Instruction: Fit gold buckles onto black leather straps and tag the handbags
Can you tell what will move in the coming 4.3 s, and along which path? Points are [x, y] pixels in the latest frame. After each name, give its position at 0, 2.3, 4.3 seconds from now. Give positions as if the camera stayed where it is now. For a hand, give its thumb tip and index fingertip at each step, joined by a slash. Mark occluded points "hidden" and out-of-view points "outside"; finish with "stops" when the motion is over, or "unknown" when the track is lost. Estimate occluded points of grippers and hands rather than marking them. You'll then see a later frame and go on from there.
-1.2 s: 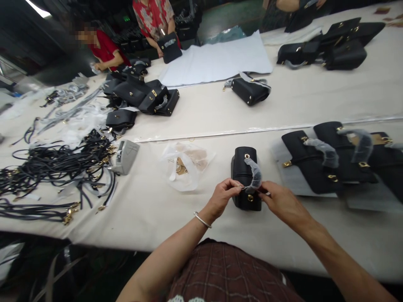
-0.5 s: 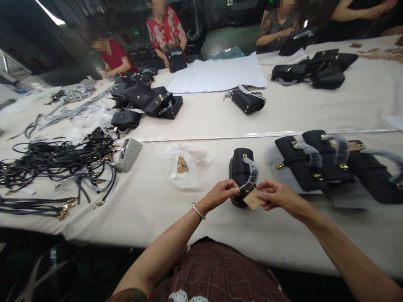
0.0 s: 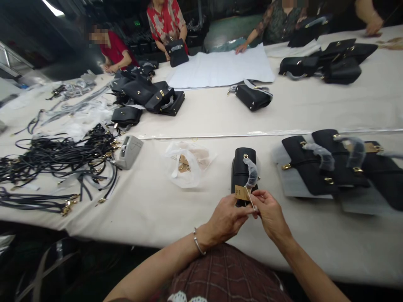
black handbag with wrapped handle: [245, 174] [300, 161] hidden
black handbag with white protective sheet: [253, 96] hidden [247, 90]
black handbag with wrapped handle: [385, 178] outside hidden
left hand: [250, 217]/[257, 211] [293, 171]/[289, 151] [230, 155]/[228, 149]
right hand: [248, 193]/[253, 196] outside [250, 94]/[258, 91]

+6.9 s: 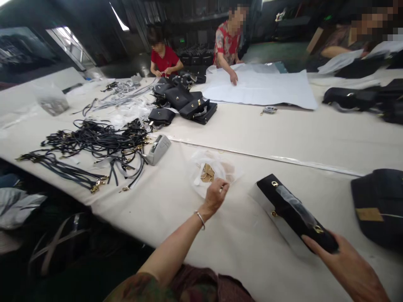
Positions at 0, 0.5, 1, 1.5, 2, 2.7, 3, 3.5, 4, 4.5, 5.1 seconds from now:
black handbag with white protective sheet: [293, 216] [291, 215] [288, 211] [288, 211] [288, 211] [288, 211] [288, 211] [292, 213] [290, 211] [286, 224] [290, 222]
brown paper hang tag: hidden [209, 172] [205, 180] outside hidden hidden hidden outside [285, 262] [303, 267] [314, 277]
brown paper hang tag: hidden hidden [208, 178] [270, 287] hidden hidden hidden [264, 244] [290, 249] hidden hidden
left hand: [229, 186]/[231, 186] [214, 180]/[210, 180] [205, 178]/[204, 185] [255, 237]/[244, 237] [284, 270]/[281, 256] [275, 254]/[269, 253] [280, 260]/[272, 262] [279, 213]/[289, 206] [289, 203]/[280, 200] [293, 222]/[295, 217] [278, 224]/[276, 226]

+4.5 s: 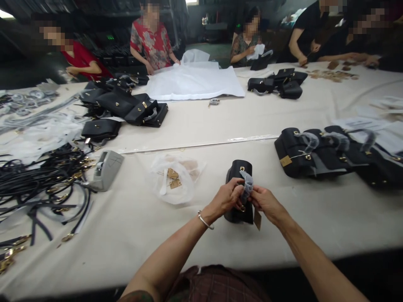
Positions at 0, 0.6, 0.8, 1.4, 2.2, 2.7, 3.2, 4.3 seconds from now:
black handbag with white protective sheet: [240, 192] [238, 190] [238, 190] [238, 190] [238, 190] [241, 192] [234, 183] [272, 143]
brown paper hang tag: [257, 219] [264, 222] [266, 223] [242, 209] [236, 207] [217, 189] [212, 177] hidden
left hand: [244, 188]/[246, 184] [235, 195]/[234, 198] [234, 196]/[232, 200] [234, 211]/[230, 212] [229, 200]/[224, 199] [215, 186]/[213, 182] [205, 172]/[200, 166] [219, 200]/[221, 201]
right hand: [243, 190]/[245, 194] [250, 205]/[248, 202] [250, 209]/[250, 210] [245, 207]/[250, 208] [238, 210]/[243, 215] [257, 188]/[246, 189] [252, 179]/[248, 179] [281, 134]/[286, 133]

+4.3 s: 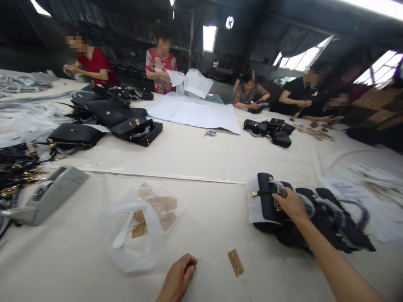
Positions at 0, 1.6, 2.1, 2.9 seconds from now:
black handbag with white protective sheet: [266, 201] [243, 221] stops
brown paper hang tag: [236, 263] [227, 252] [149, 231] hidden
left hand: [193, 268]/[196, 268] [133, 298]/[143, 287] outside/[103, 284] [97, 301]/[102, 280]
right hand: [275, 190]/[280, 189] [216, 233]/[220, 235] [146, 237]/[150, 229] [157, 266]/[148, 262]

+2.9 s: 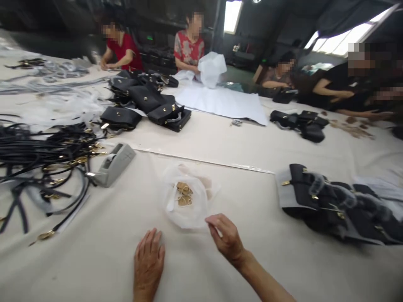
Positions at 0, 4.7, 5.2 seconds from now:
left hand: [159, 247]/[160, 233] [276, 289]/[266, 276] [282, 297]/[266, 273]

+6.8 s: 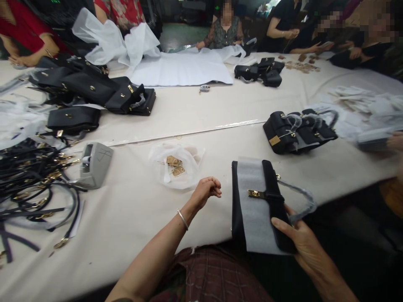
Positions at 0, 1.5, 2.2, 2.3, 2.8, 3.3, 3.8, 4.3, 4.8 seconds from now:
black handbag with white protective sheet: [261, 206] [273, 193] [274, 195] [271, 196] [271, 194] [272, 193] stops
left hand: [218, 185]/[220, 186] [243, 211]/[249, 209] [249, 214]/[250, 210] [248, 213]/[247, 211] [247, 209]/[249, 209] [245, 208]/[247, 206] [243, 207]/[242, 207] stops
right hand: [273, 214]/[278, 200] [290, 214]/[291, 211] [288, 217]/[288, 207] [286, 216]/[286, 208] [286, 215]/[285, 206] [286, 214]/[287, 205] [288, 214]/[289, 206] [288, 216]/[287, 204] [289, 214]/[288, 201]

